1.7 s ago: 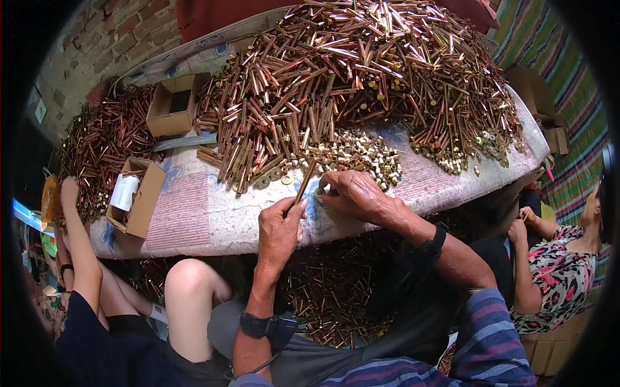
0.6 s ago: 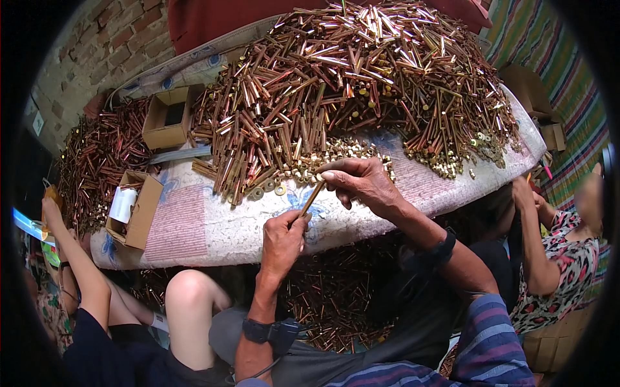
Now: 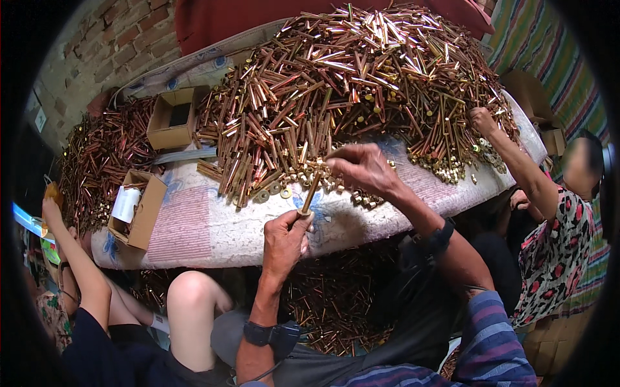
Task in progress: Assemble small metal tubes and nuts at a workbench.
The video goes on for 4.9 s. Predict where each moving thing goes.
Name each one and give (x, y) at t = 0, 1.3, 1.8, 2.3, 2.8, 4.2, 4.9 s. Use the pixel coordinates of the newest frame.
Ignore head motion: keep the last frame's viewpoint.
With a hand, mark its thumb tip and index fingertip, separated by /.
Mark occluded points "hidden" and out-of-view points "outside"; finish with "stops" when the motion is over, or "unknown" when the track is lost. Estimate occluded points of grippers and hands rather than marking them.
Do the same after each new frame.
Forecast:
long brass-coloured bolt: (311, 193) (328, 198) (333, 201) hidden hidden hidden hidden
flat metal washer: (303, 213) (316, 220) (320, 221) hidden hidden hidden hidden
copper-coloured metal tube: hidden (361, 162) (362, 165) (334, 202) (316, 197) (333, 202) (338, 209)
left hand: (311, 214)/(312, 228) (320, 222)/(320, 234) (323, 223)/(322, 235) (330, 223)/(331, 225) (316, 215)/(318, 215) (324, 220)/(325, 222) (322, 226)/(323, 225)
right hand: (330, 163)/(328, 162) (352, 172)/(349, 180) (353, 179)/(351, 183) (329, 220)/(330, 214) (363, 200)/(360, 189) (356, 193)/(355, 180) (361, 203)/(357, 191)

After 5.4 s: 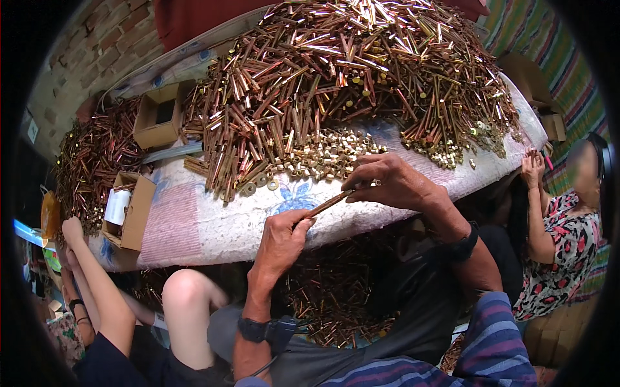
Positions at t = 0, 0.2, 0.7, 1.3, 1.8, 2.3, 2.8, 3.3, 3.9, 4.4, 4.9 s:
copper-coloured metal tube: (328, 203) (328, 206) (326, 209) (326, 206) (325, 205) (327, 205) (328, 204) (324, 205) (329, 206) (325, 206) (345, 222)
small brass nut: (350, 192) (348, 194) hidden hidden hidden hidden hidden hidden hidden hidden (366, 207)
left hand: (308, 219)/(310, 213) (308, 223)/(310, 217) (308, 223)/(310, 218) (310, 224)/(312, 219) (312, 224)/(313, 220) (313, 223)/(314, 219) (314, 222)/(314, 217) (318, 224)/(316, 219) (319, 225)/(315, 220) (318, 228)/(315, 221) (330, 242)/(329, 235)
right hand: (352, 199)/(347, 187) (352, 200)/(349, 190) (350, 202)/(355, 191) (343, 189)/(354, 191) (344, 191)/(358, 190) (342, 196)/(348, 189) (337, 189)/(345, 190) (341, 189)/(352, 197) (342, 188)/(357, 192) (338, 180)/(360, 199) (339, 128)/(340, 110)

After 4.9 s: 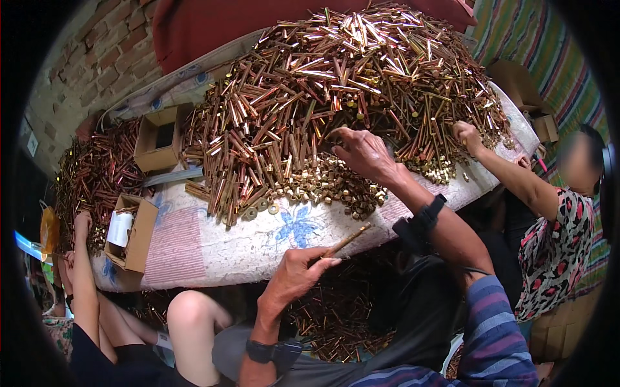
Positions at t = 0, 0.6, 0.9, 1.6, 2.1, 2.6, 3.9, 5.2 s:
long brass-coloured bolt: hidden hidden (363, 136) (291, 210) (252, 203) (306, 211) (302, 205) (319, 215)
flat metal washer: hidden hidden hidden (269, 210) (274, 209) (314, 187) (298, 224) (309, 231)
copper-coloured metal tube: hidden hidden hidden hidden hidden hidden (319, 144) (344, 187)
left hand: (332, 261)/(331, 254) (346, 270)/(342, 259) (341, 261)/(336, 248) (301, 227)/(306, 236) (266, 219)/(275, 226) (308, 229)/(311, 239) (304, 226)/(308, 228) (309, 235)/(310, 244)
right hand: (337, 150)/(338, 132) (334, 136)/(341, 125) (366, 128)/(372, 124) (310, 183)/(301, 192) (278, 210)/(291, 203) (320, 182)/(316, 182) (324, 158)/(338, 161) (354, 164)/(358, 179)

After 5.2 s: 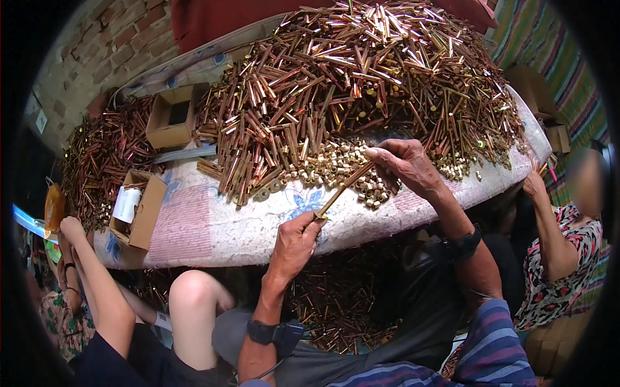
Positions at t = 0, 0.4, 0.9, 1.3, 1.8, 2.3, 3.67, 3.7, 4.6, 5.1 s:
copper-coloured metal tube: (358, 174) (361, 175) (334, 207) (321, 201) (315, 201) (324, 201) (330, 214) (332, 214) stops
left hand: (319, 221)/(320, 230) (323, 222)/(325, 230) (325, 225)/(330, 221) (320, 220)/(323, 223) (316, 218)/(318, 220) (321, 219)/(324, 223) (324, 227)/(330, 230) (324, 227)/(330, 230) (326, 229)/(331, 233) (322, 225)/(325, 232)
right hand: (370, 151)/(373, 167) (375, 153)/(376, 163) (339, 189)/(354, 200) (344, 171)/(346, 192) (343, 192)/(351, 187) (349, 192)/(347, 181) (346, 197)/(363, 207) (347, 197)/(364, 207) (348, 199)/(362, 205) (348, 196)/(349, 196)

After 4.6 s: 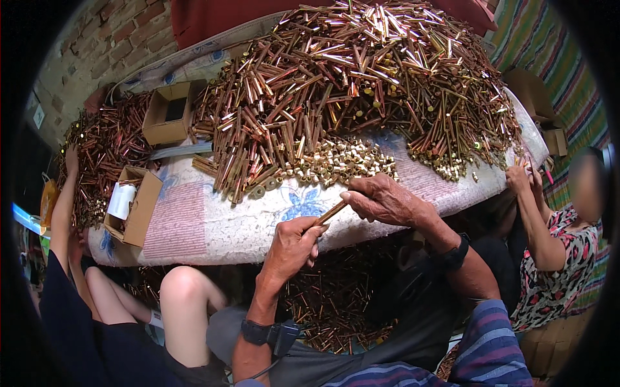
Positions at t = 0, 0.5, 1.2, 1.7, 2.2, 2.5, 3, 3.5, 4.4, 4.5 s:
copper-coloured metal tube: (331, 212) (331, 210) (327, 208) (349, 227) hidden hidden hidden hidden hidden hidden
long brass-coloured bolt: hidden hidden hidden hidden hidden hidden (336, 196) (293, 188) (304, 194) (312, 197)
left hand: (322, 228)/(326, 232) (317, 224)/(320, 231) (318, 224)/(323, 226) (322, 217)/(321, 226) (318, 221)/(320, 225) (319, 220)/(321, 223) (311, 213)/(303, 189) (292, 205)/(299, 211) (302, 211)/(308, 221) (310, 214)/(314, 226)
right hand: (344, 198)/(358, 204) (344, 195)/(345, 195) (350, 195)/(344, 191) (358, 209)/(377, 218) (338, 134)/(362, 141) (343, 126)/(358, 131) (361, 195)/(366, 210) (304, 170)/(305, 180) (317, 167)/(320, 173) (332, 160)/(328, 160)

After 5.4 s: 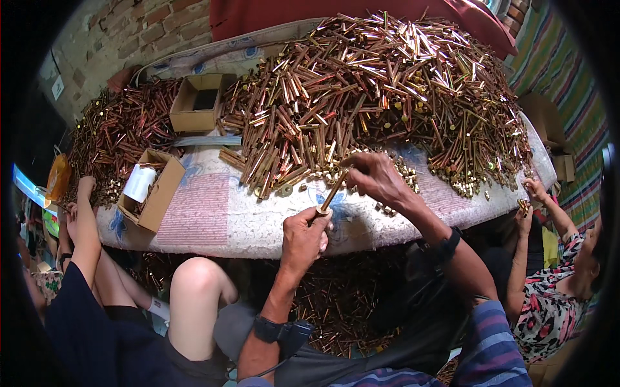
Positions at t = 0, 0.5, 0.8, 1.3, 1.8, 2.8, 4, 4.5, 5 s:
copper-coloured metal tube: hidden (340, 135) (360, 164) (370, 170) (354, 200) (343, 201) (355, 208) (357, 215) (352, 214)
left hand: (331, 211)/(332, 225) (325, 210)/(327, 222) (328, 210)/(330, 223) (331, 213)/(332, 226) (338, 221)/(335, 228) (337, 217)/(337, 225) (342, 227)/(343, 230) stops
right hand: (347, 172)/(349, 175) (345, 153)/(358, 160) (381, 154)/(381, 156) (396, 157)/(392, 158) (379, 180)/(379, 183) (382, 206)/(388, 196) (376, 197)/(373, 189) (374, 200)/(385, 198) (365, 204)/(378, 205)

